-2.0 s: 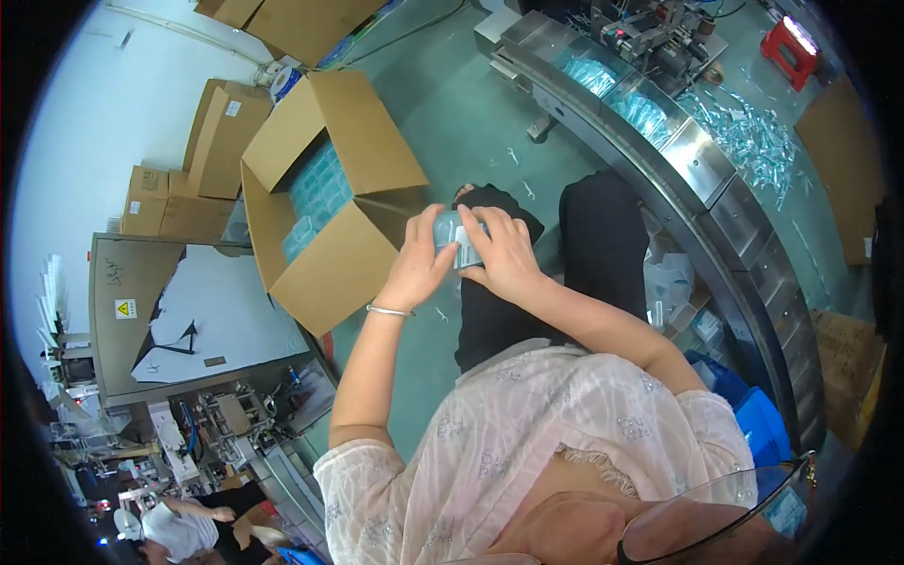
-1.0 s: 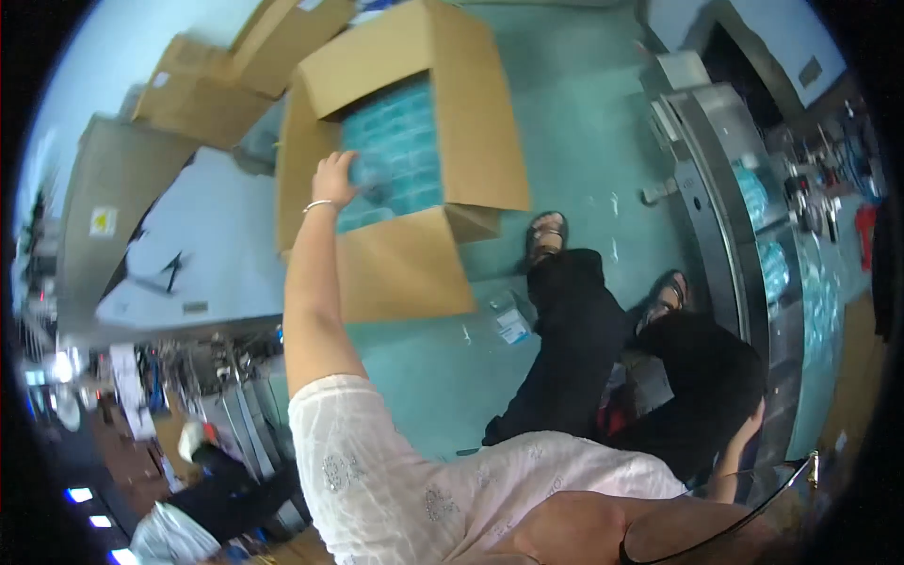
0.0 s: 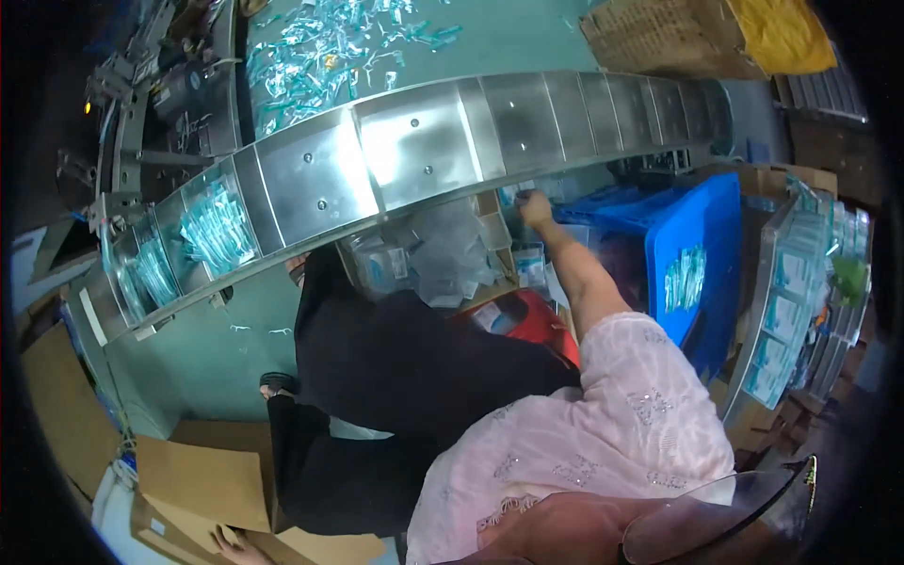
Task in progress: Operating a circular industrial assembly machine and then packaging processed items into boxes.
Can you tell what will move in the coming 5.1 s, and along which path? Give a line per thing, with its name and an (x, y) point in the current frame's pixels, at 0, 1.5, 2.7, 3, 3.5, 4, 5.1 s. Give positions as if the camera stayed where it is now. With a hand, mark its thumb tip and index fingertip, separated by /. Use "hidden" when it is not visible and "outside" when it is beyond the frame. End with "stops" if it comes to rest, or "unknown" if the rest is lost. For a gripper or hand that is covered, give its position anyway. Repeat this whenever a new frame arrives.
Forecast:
clear plastic box: (520, 202) (216, 437) (236, 434) (338, 470) (364, 461) (339, 478) (354, 488)
bunch of teal wrapped picks: (216, 230) (297, 157) (280, 177) (295, 443) (362, 451) (340, 459) hidden
left hand: (228, 525)/(213, 520) (219, 444)/(185, 443) (248, 449)/(191, 416) (361, 463)/(311, 438) (416, 465)/(312, 448) (396, 476)/(265, 480) (377, 489)/(306, 480)
right hand: (518, 202)/(522, 199) (277, 164)/(328, 128) (253, 190)/(262, 165) (330, 496)/(284, 432) (403, 486)/(355, 465) (411, 536)/outside (389, 472)/(321, 491)

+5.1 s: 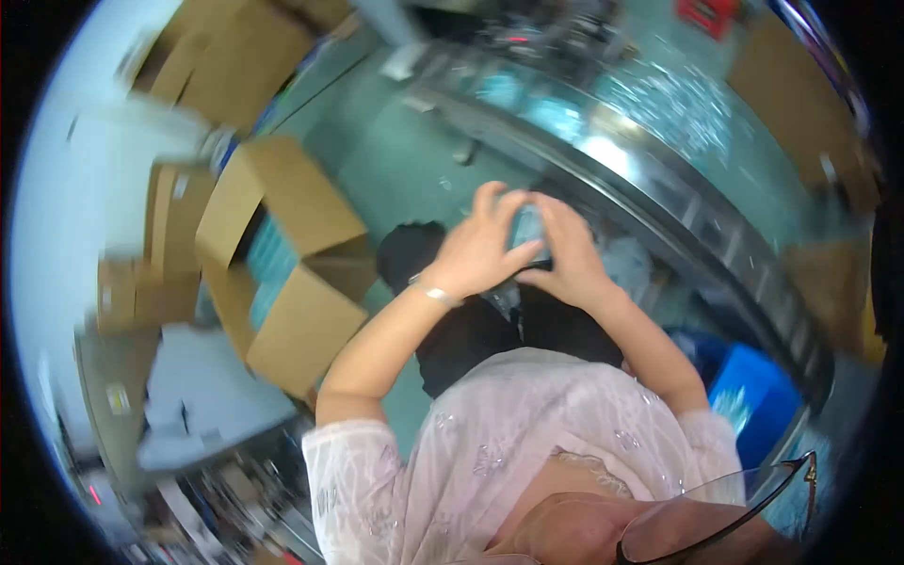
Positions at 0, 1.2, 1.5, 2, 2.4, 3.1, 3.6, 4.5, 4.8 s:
clear plastic box: hidden hidden hidden hidden hidden (439, 130) (413, 156) (505, 189) (566, 189)
bunch of teal wrapped picks: (555, 117) (555, 117) (555, 117) (555, 117) (555, 117) (552, 112) (559, 112) (519, 145) (551, 197)
left hand: (530, 252)/(523, 195) (277, 270)/(274, 263) (271, 255)/(267, 250) (276, 262)/(271, 246) (342, 191)/(350, 172) (451, 142)/(420, 113) (415, 160)/(387, 140) (515, 206)/(518, 147) (566, 235)/(560, 158)
right hand: (532, 266)/(542, 195) (659, 288)/(661, 276) (662, 330)/(670, 322) (686, 332)/(694, 336) (672, 315)/(680, 318) (531, 114)/(560, 113) (535, 106)/(566, 120) (497, 177)/(544, 118) (559, 228)/(579, 171)

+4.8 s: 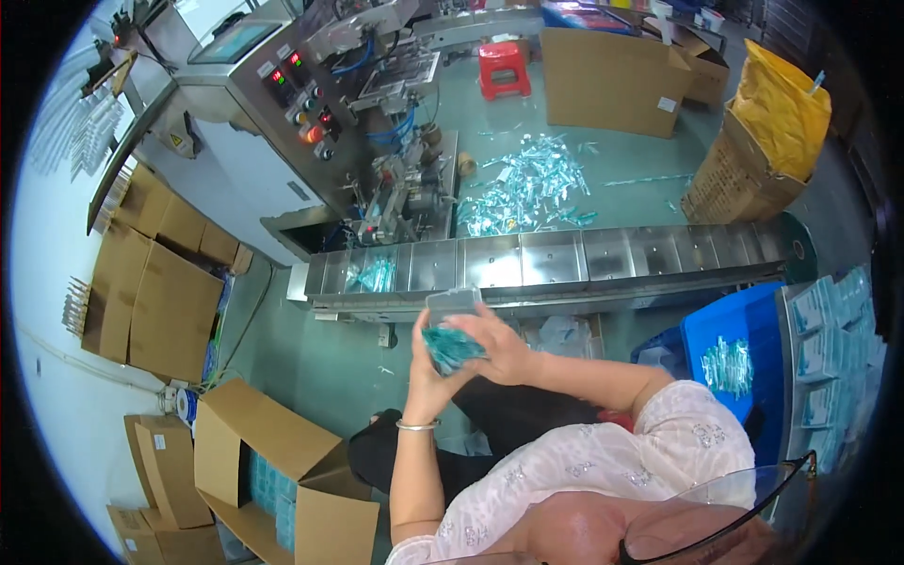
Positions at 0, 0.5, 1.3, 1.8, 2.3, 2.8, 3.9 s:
clear plastic box: (453, 336) (449, 350) (448, 386) (435, 387) (320, 434) (307, 498) hidden
bunch of teal wrapped picks: (451, 346) (451, 361) (449, 387) hidden hidden hidden hidden
left hand: (475, 367)/(435, 318) (475, 375)/(422, 328) (455, 418)/(432, 353) (436, 387)/(411, 360) (325, 445)/(294, 442) (318, 510)/(316, 502) (390, 379)/(386, 381)
right hand: (463, 367)/(451, 320) (468, 384)/(444, 348) (471, 380)/(451, 343) (453, 408)/(429, 360) (467, 352)/(448, 326) (451, 332)/(437, 320) (485, 297)/(475, 294)

